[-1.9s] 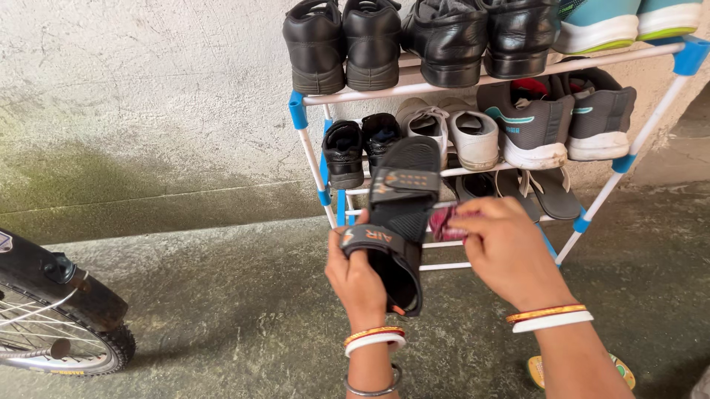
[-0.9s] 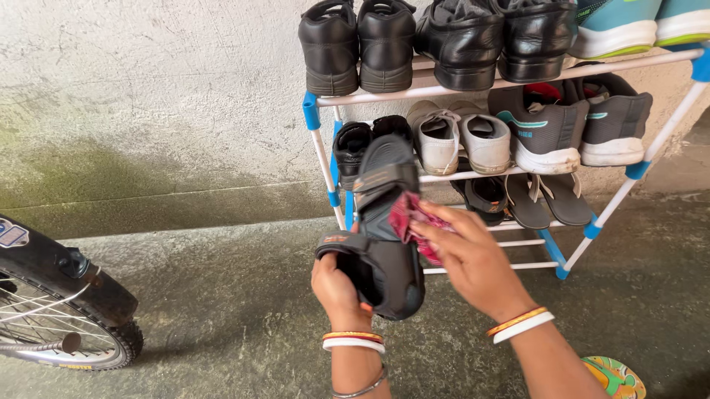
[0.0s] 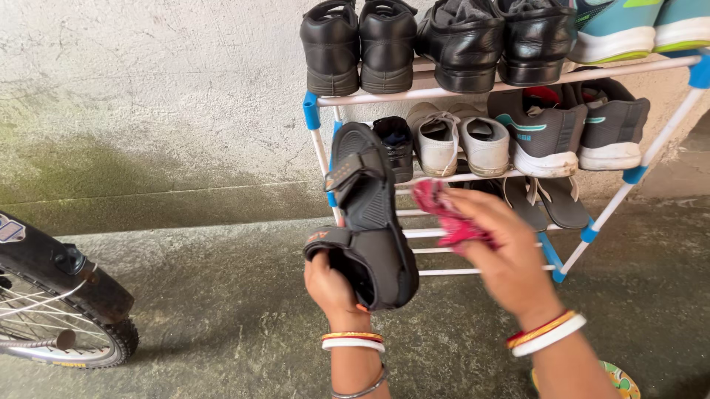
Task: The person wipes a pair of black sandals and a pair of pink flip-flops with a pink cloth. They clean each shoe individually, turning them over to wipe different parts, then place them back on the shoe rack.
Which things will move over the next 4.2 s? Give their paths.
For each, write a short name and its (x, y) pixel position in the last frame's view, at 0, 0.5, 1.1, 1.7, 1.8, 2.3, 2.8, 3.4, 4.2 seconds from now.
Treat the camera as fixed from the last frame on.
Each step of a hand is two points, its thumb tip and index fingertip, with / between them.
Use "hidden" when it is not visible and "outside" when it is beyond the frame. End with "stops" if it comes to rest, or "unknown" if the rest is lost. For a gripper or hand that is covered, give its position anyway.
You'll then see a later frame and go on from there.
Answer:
black strap sandal: (368, 216) (357, 214) (357, 213) (355, 214) (364, 213) (383, 215) (418, 222) (411, 285) (341, 264)
pink cloth: (450, 217) (431, 226) (426, 243) (423, 253) (420, 227) (420, 233) (422, 241) (439, 251) (404, 256)
left hand: (322, 244)/(331, 228) (311, 239)/(319, 219) (315, 240)/(322, 224) (318, 238)/(321, 224) (331, 239)/(334, 228) (351, 239)/(353, 224) (386, 237)/(383, 222) (394, 235)/(406, 243) (322, 230)/(358, 212)
right hand: (462, 245)/(447, 200) (461, 258)/(426, 221) (462, 268)/(418, 246) (458, 270)/(411, 251) (456, 258)/(418, 220) (459, 257)/(415, 227) (416, 257)/(421, 223) (445, 271)/(428, 243) (446, 271)/(406, 263)

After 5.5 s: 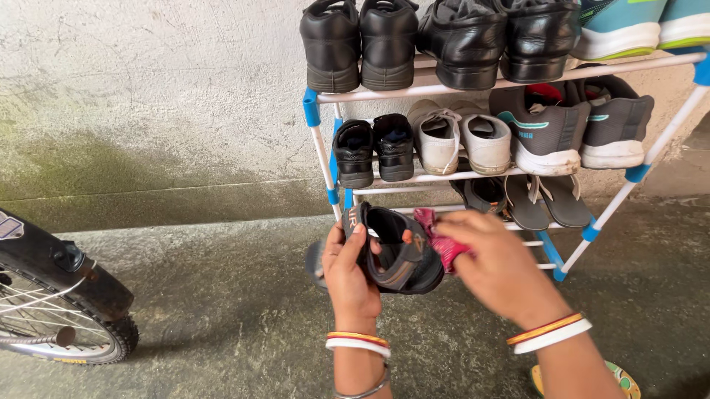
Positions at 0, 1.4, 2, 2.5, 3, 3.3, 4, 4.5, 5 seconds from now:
black strap sandal: (383, 250) (361, 237) (349, 217) (362, 231) (379, 257) (381, 251) (397, 241) (429, 214) (390, 216)
pink cloth: (440, 241) (392, 252) (388, 264) (422, 244) (420, 241) (449, 226) (420, 252) (459, 218) (441, 233)
left hand: (357, 226)/(358, 219) (306, 241)/(338, 200) (281, 249)/(308, 208) (303, 237)/(328, 211) (353, 228)/(356, 230) (394, 270)/(397, 242) (391, 259)/(392, 239) (445, 240)/(437, 260) (358, 222)/(375, 207)
right hand: (467, 255)/(436, 227) (426, 269)/(391, 252) (411, 288)/(388, 270) (443, 264)/(419, 252) (461, 259)/(422, 252) (484, 241)/(447, 214) (408, 277)/(409, 235) (449, 235)/(459, 211) (437, 243)/(440, 217)

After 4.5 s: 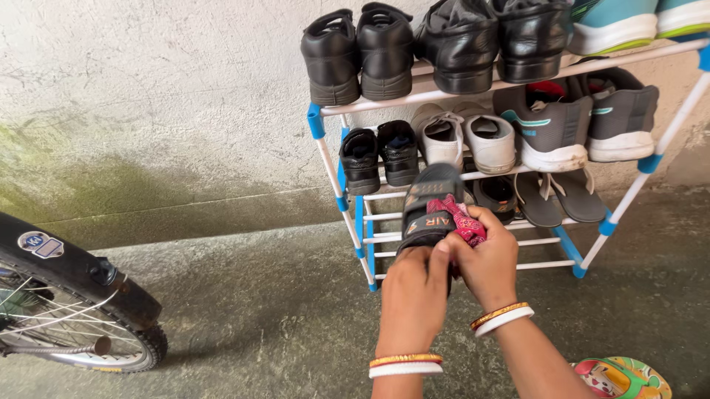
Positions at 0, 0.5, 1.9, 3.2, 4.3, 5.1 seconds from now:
black strap sandal: (429, 219) (391, 223) (397, 228) (397, 227) (379, 236) (415, 248)
pink cloth: (460, 222) (440, 238) (435, 242) (397, 251) (461, 216) (482, 204)
left hand: (445, 245)/(438, 264) (360, 230)/(377, 215) (360, 239)/(374, 227) (366, 235)/(374, 221) (339, 244)/(347, 230) (378, 241)/(391, 230)
right hand: (451, 238)/(461, 215) (437, 248)/(439, 222) (448, 240)/(435, 223) (414, 267)/(395, 251) (472, 231)/(457, 216) (488, 217)/(478, 200)

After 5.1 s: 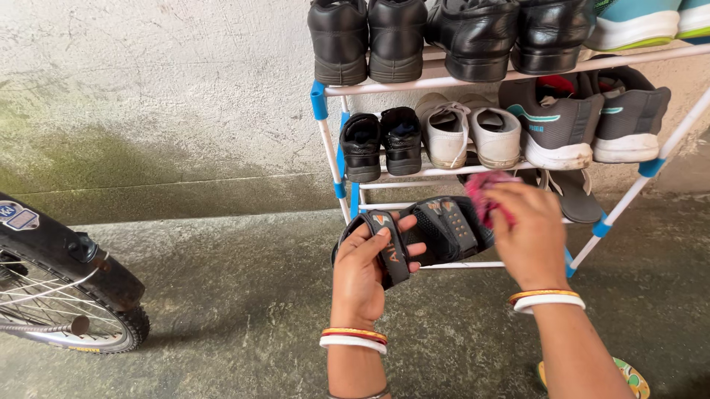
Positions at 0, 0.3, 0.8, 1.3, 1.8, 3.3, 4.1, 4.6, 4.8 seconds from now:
black strap sandal: (419, 237) (420, 237) (426, 259) (419, 276) (395, 320) (407, 313) stops
pink cloth: (490, 196) (482, 202) (494, 199) (440, 248) (404, 284) (451, 290) (426, 277) (412, 289) (414, 301)
left hand: (381, 229)/(394, 218) (379, 228)/(392, 217) (382, 245)/(395, 243) (390, 271)/(400, 268) (392, 309)/(394, 312) (384, 318)/(385, 311) (388, 328)/(387, 321) stops
right hand: (496, 210)/(486, 191) (487, 219)/(486, 195) (502, 213)/(503, 188) (452, 255)/(446, 242) (414, 295)/(409, 282) (461, 300)/(450, 292) (439, 296)/(427, 275) (432, 311)/(411, 293) (430, 321)/(416, 313)

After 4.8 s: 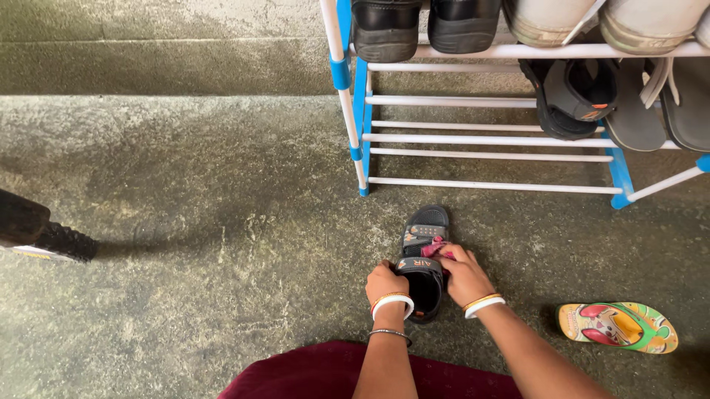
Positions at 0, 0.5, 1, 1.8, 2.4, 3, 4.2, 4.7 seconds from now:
black strap sandal: (422, 264) (423, 262) (436, 267) (554, 286) (620, 183) (578, 138) (515, 107) (512, 111)
pink cloth: (437, 248) (492, 261) (511, 290) stops
left hand: (396, 276)/(393, 269) (402, 282)/(398, 273) (417, 282)/(409, 273) (508, 266)/(475, 252) (559, 222)/(525, 191) (529, 157)/(508, 141) (491, 92)/(474, 90) (513, 108)/(483, 91)
right hand: (454, 272)/(436, 260) (486, 283)/(488, 270) (466, 277)/(465, 279) (621, 302)/(576, 290) (671, 305)/(683, 128) (602, 213)/(605, 183) (525, 120)/(531, 111) (575, 125)/(589, 104)

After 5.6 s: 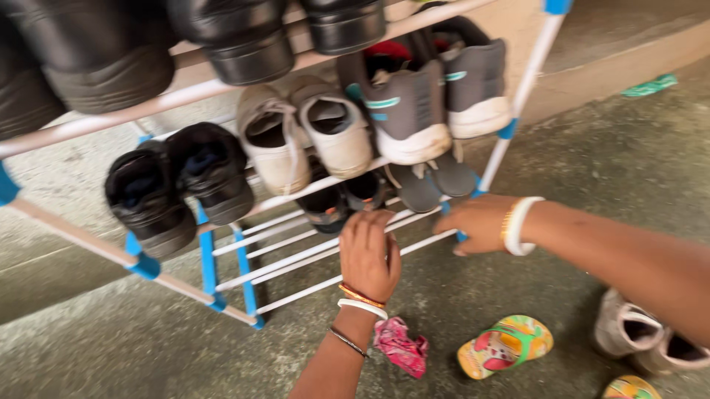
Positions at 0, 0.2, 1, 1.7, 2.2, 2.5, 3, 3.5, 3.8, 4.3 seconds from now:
pink cloth: (401, 346) (401, 346) (401, 346) (401, 346) (401, 346) (401, 346) (401, 346) (401, 346) (401, 346) (373, 320)
pink flip-flop: hidden (668, 292) (655, 277) (625, 230) (457, 313) (354, 366) (285, 368) outside stops
pink flip-flop: hidden outside outside (687, 262) (521, 314) (409, 369) (328, 393) (343, 370) (341, 372) (345, 365)
left hand: (391, 237)/(389, 213) (454, 250)/(463, 230) (639, 300)/(635, 281) (597, 246)/(579, 214) (448, 286)/(422, 253) (338, 328)/(330, 316) (275, 364)/(277, 354) (269, 369)/(263, 361) (311, 364)/(302, 352) (328, 332)/(325, 333)
right hand: (462, 253)/(439, 230) (557, 257)/(529, 228) (662, 282)/(671, 283) (658, 234)/(650, 223) (481, 296)/(463, 288) (372, 357)/(364, 344) (315, 384)/(309, 383) (318, 391)/(311, 368) (363, 355)/(356, 340) (384, 323)/(379, 309)

